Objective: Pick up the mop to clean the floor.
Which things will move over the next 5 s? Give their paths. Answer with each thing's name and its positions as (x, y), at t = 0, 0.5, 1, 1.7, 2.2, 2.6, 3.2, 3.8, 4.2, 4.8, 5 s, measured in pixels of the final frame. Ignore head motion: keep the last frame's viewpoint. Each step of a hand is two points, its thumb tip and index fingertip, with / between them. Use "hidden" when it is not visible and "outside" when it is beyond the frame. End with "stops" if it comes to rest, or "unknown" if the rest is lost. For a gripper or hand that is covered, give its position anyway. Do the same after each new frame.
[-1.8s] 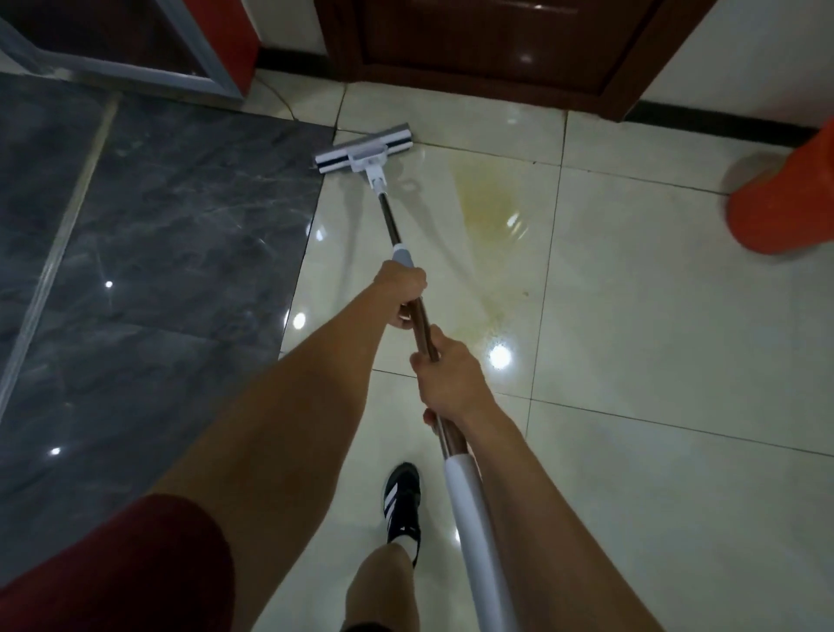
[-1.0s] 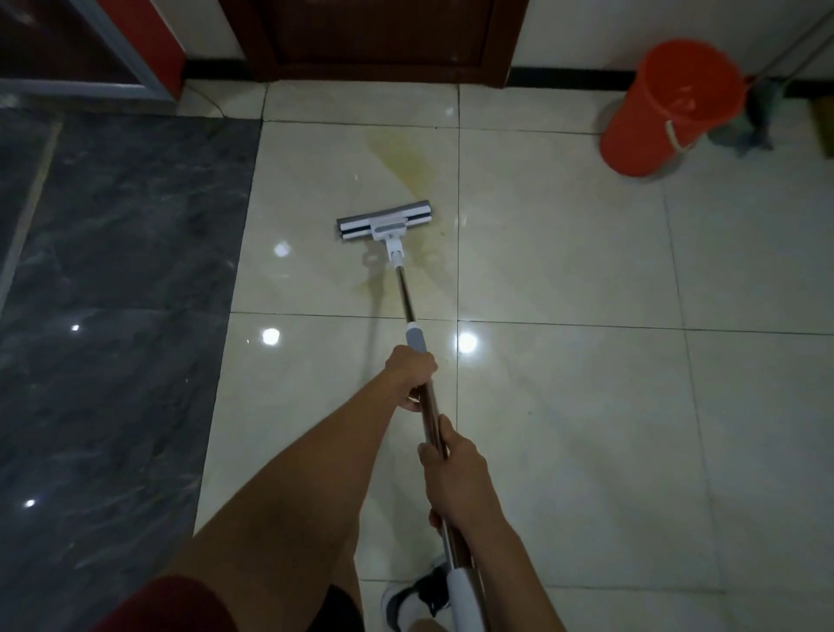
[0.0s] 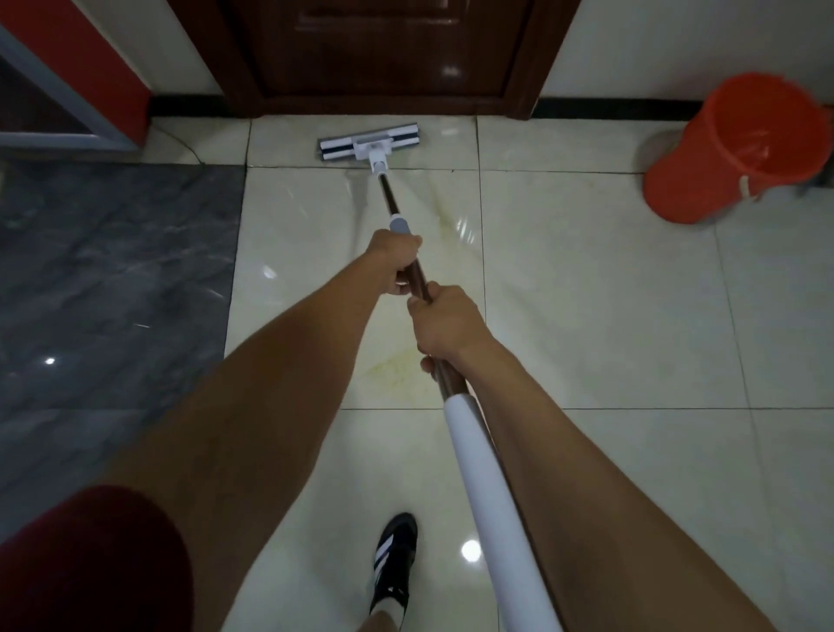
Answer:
white sponge mop with metal handle: (400, 227) (442, 285) (554, 524) outside (703, 475) (811, 563) outside outside (660, 434) outside outside
left hand: (424, 242)/(418, 256) (457, 308)/(450, 317) (554, 535)/(541, 537) (687, 622)/(667, 618) (691, 471)/(670, 476) (788, 561)/(781, 571) outside outside/(814, 556) (654, 415)/(638, 425) (808, 450)/(817, 463) outside
right hand: (416, 296)/(414, 304) (457, 387)/(451, 391) outside outside (831, 616)/(795, 596) outside outside outside (798, 507)/(779, 495) outside outside

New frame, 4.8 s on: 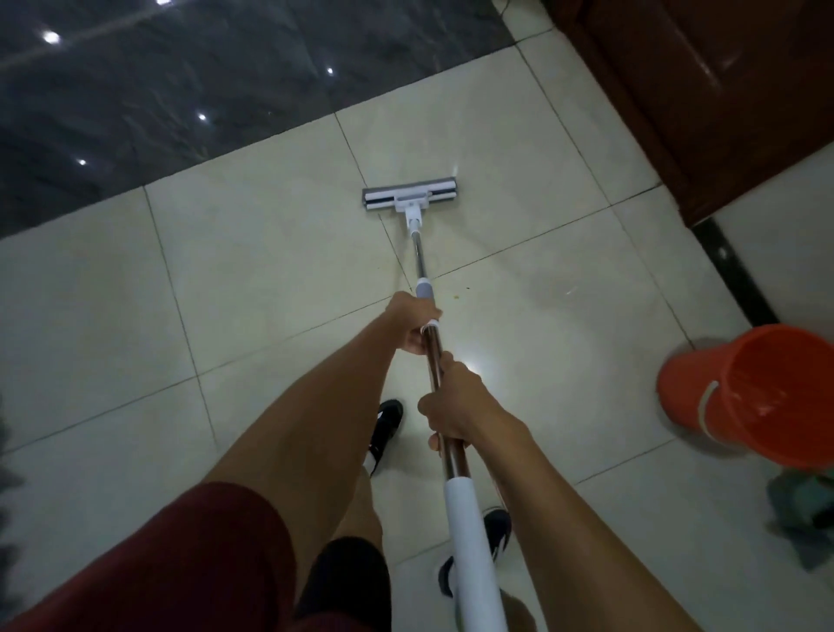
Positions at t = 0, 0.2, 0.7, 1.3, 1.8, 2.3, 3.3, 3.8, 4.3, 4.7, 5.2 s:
white sponge mop with metal handle: (425, 291) (433, 363) (372, 407) (222, 529) (286, 469) (383, 366) (538, 223) (725, 156) outside (785, 118) outside
left hand: (440, 315)/(434, 323) (454, 383)/(444, 391) (399, 404)/(397, 415) (266, 500)/(269, 503) (328, 439)/(335, 448) (412, 356)/(419, 366) (535, 241)/(518, 240) (709, 180)/(690, 182) (810, 133)/(772, 136) (805, 117)/(769, 120) (785, 139)/(771, 130)
right hand: (432, 404)/(434, 372) (459, 498)/(458, 461) (428, 547)/(418, 505) (315, 581)/(304, 561) (387, 482)/(398, 474) (475, 345)/(456, 341) (628, 172)/(605, 179) outside outside outside outside

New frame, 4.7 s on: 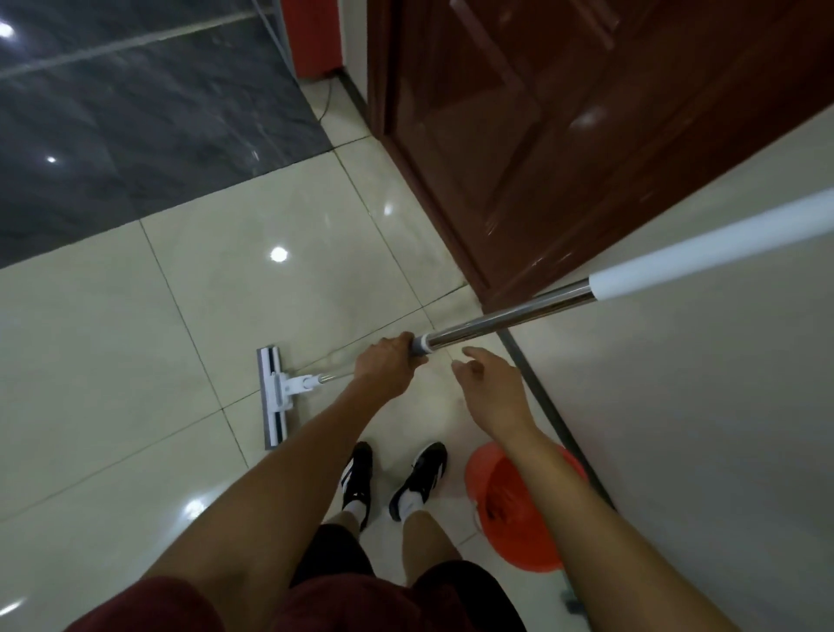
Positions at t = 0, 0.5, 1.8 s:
white sponge mop with metal handle: (416, 347) (420, 356) (686, 337)
left hand: (424, 352)/(409, 343) (419, 363)/(416, 348) (664, 343)/(640, 330)
right hand: (456, 360)/(461, 350) (471, 332)/(478, 328) (770, 306)/(784, 299)

